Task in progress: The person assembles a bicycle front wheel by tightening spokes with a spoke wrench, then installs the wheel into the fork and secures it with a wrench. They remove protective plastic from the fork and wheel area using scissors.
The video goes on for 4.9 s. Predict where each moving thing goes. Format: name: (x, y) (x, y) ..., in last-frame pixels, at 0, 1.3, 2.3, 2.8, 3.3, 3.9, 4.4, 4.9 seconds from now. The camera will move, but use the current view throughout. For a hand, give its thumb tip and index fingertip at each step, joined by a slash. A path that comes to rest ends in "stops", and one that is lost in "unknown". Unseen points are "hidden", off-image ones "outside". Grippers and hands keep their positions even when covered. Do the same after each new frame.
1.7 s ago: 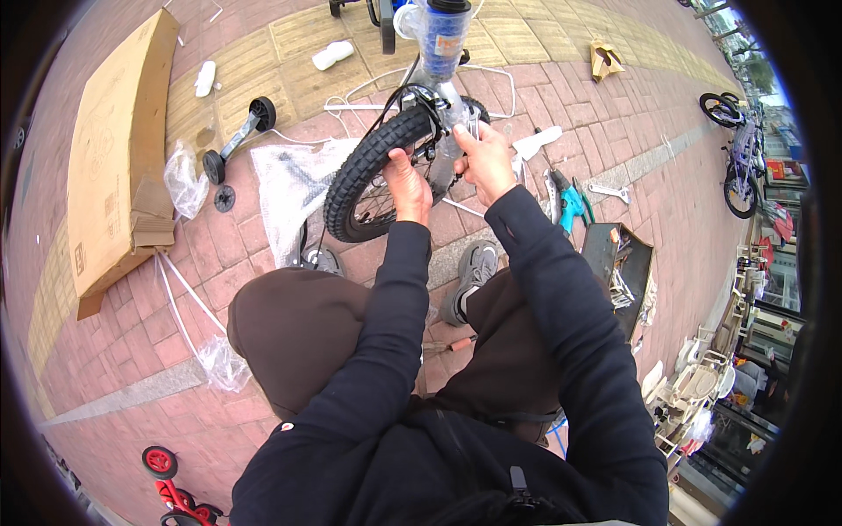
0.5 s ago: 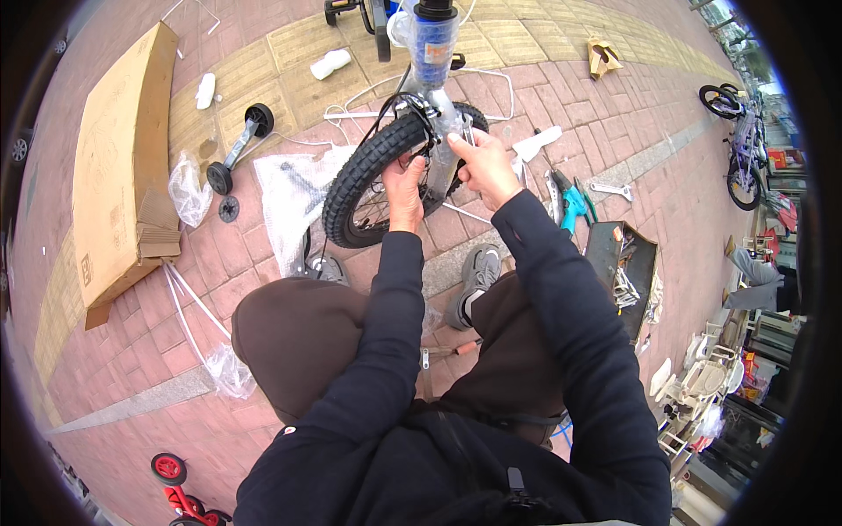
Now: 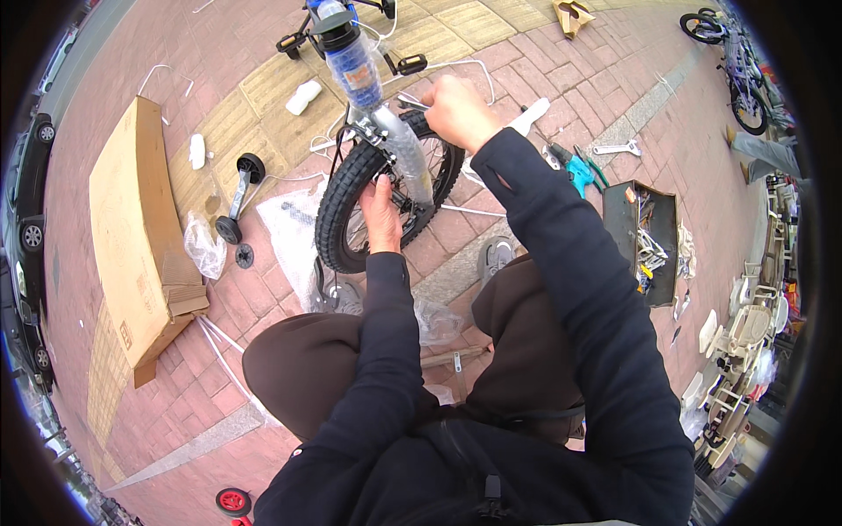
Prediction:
small silver wrench: (414, 101) (410, 118) (416, 109) (410, 113) (420, 112) (431, 151) (427, 144) (427, 145)
left hand: (384, 175)/(372, 160) (391, 177)/(372, 161) (394, 175)/(376, 157) (399, 177)/(374, 153) (397, 182)/(383, 152) (407, 172)/(393, 162) (402, 179)/(393, 161) (409, 179)/(390, 158)
right hand: (432, 107)/(426, 105) (419, 122)/(407, 123) (428, 124)/(415, 119) (426, 129)/(412, 114) (434, 121)/(420, 107) (414, 166)/(413, 169) stops

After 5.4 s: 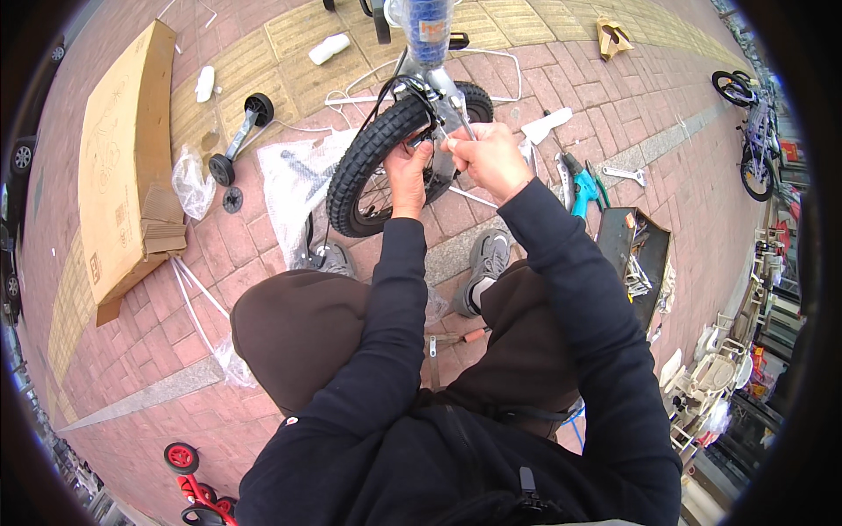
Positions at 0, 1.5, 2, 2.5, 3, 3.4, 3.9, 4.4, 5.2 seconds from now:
small silver wrench: (464, 122) (462, 137) (459, 135) (469, 132) (462, 127) (465, 123) (463, 131) (466, 129) (484, 104)
left hand: (434, 141)/(410, 117) (430, 139)/(406, 117) (431, 138)/(407, 116) (430, 138)/(406, 116) (430, 139)/(407, 116) (433, 141)/(409, 117) (431, 140)/(408, 117) (431, 143)/(410, 118) (397, 188)/(388, 193)
right hand: (451, 144)/(445, 148) (463, 154)/(465, 152) (457, 150)/(466, 158) (467, 154)/(473, 157) (446, 138)/(445, 143) (447, 139)/(448, 144) (446, 144)/(444, 149) (452, 146)/(449, 149) (473, 120)/(469, 124)

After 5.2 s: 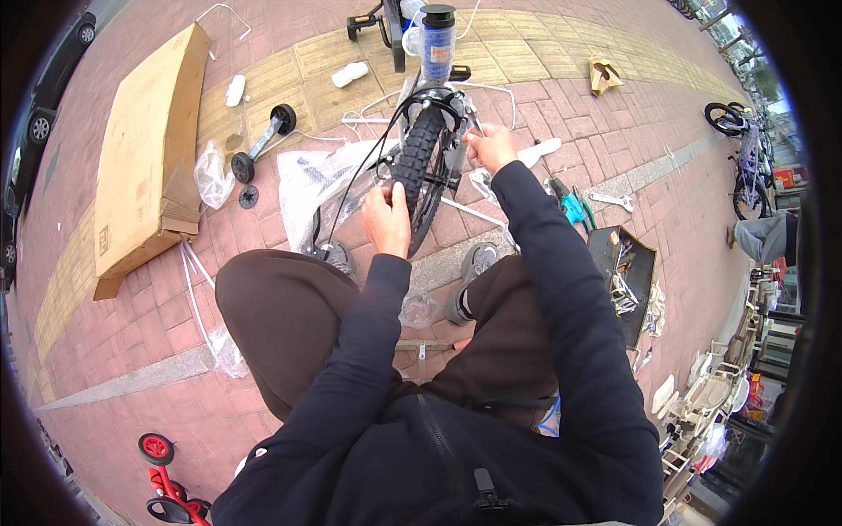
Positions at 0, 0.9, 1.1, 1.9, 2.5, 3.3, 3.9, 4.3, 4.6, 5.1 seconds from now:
small silver wrench: (476, 124) (488, 180) (489, 180) (494, 187) (417, 192) (504, 140) (475, 154) (459, 162) (461, 161) (449, 165)
blue child's bicycle with knobby front wheel: (430, 117) (458, 128) (457, 128) (459, 130) (429, 131) (421, 134) (426, 133) (420, 138) (426, 133) (419, 137)
left hand: (399, 188)/(391, 194) (476, 210)/(473, 222) (449, 175)/(443, 171) (453, 162)/(447, 153) (375, 153)/(386, 156) (412, 173)/(407, 155) (399, 174)/(408, 152) (422, 184)/(409, 152) (445, 172)/(422, 146) (433, 168)/(410, 148)
right hand: (467, 137)/(463, 140) (479, 192)/(496, 167) (476, 195)/(495, 167) (478, 202)/(499, 171) (414, 212)/(410, 180) (505, 155)/(495, 149) (466, 164)/(460, 165) (451, 171)/(447, 170) (453, 171)/(450, 169) (442, 176)/(439, 171)

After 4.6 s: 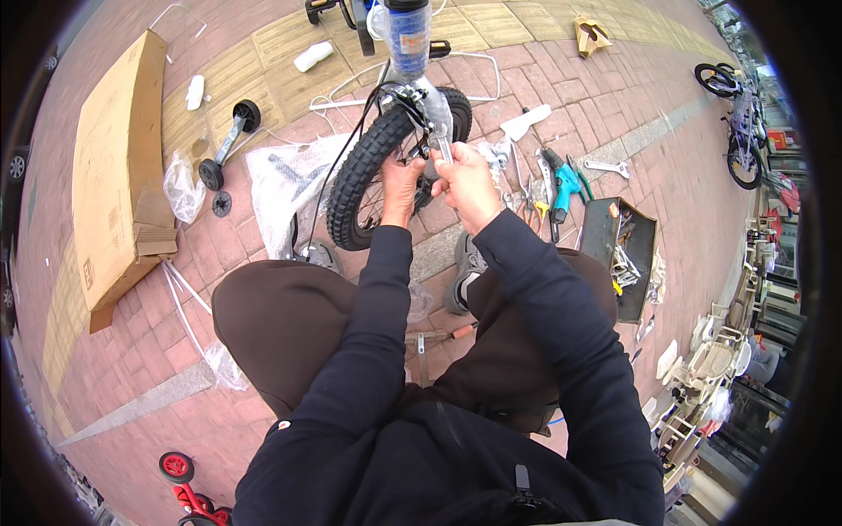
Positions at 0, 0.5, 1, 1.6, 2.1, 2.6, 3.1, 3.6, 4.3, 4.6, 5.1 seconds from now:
small silver wrench: (445, 147) (431, 152) (458, 137) (456, 141) (433, 156) (434, 159) (459, 143) (442, 148) (444, 144) (421, 105) (454, 149)
left hand: (426, 160)/(399, 129) (414, 155)/(386, 134) (412, 156)/(383, 135) (413, 158)/(387, 136) (417, 158)/(390, 138) (411, 152)/(386, 138) stops
right hand: (436, 159)/(432, 157) (424, 166)/(420, 160) (451, 155)/(447, 153) (440, 160)/(442, 150) (421, 174)/(415, 156) (427, 175)/(419, 158) (459, 161)/(449, 155) (447, 165)/(438, 149) (457, 158)/(452, 139) (448, 111)/(446, 107) (458, 167)/(460, 160)

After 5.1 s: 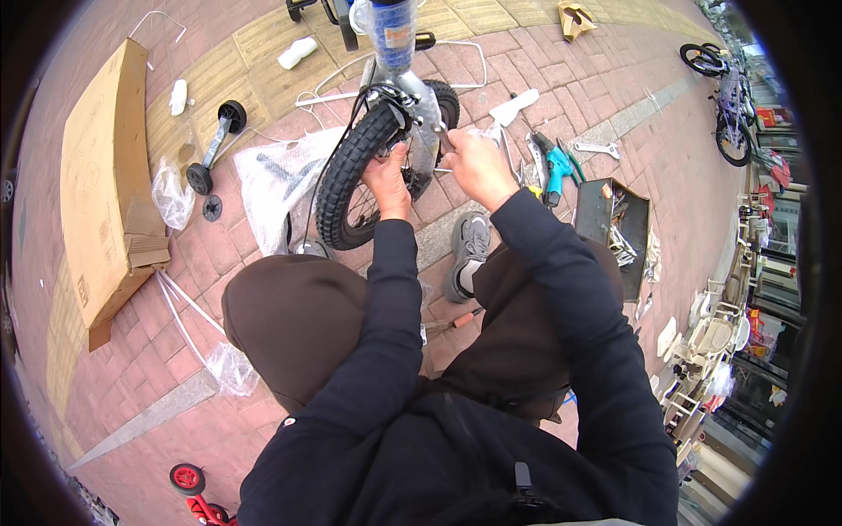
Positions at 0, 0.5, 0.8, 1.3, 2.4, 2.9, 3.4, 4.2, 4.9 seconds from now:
small silver wrench: (446, 137) (426, 132) (429, 132) hidden (437, 121) (474, 99) (459, 129) (448, 125) (431, 135)
right hand: (452, 155)/(453, 148) (427, 146)/(434, 140) (433, 146)/(429, 134) (441, 99)/(444, 97) (458, 139)/(451, 133) (487, 107)/(483, 103) (469, 144)/(462, 134) (469, 129)/(457, 119) (434, 149)/(430, 139)

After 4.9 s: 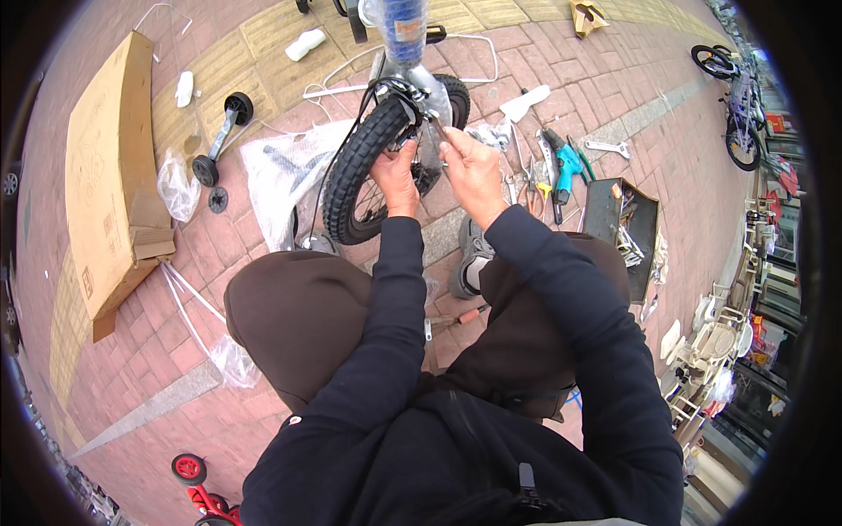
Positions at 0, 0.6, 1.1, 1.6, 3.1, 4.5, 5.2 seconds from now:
small silver wrench: (441, 130) (439, 132) (455, 127) (454, 123) (435, 90) (478, 137) (508, 104)
blue child's bicycle with knobby front wheel: (397, 107) (396, 106) (398, 106) (398, 105) (389, 99) (379, 105) (403, 104)
left hand: (415, 139)/(384, 122) (416, 140)/(382, 122) (417, 140)/(383, 121) (416, 140)/(382, 122) (349, 164)/(326, 154) (342, 168)/(329, 160) (398, 194)/(358, 191)
right hand: (443, 145)/(439, 135) (442, 150)/(445, 147) (468, 141)/(467, 138) (462, 141)/(459, 132) (433, 105)/(439, 98) (477, 149)/(475, 150) (486, 109)/(490, 115)

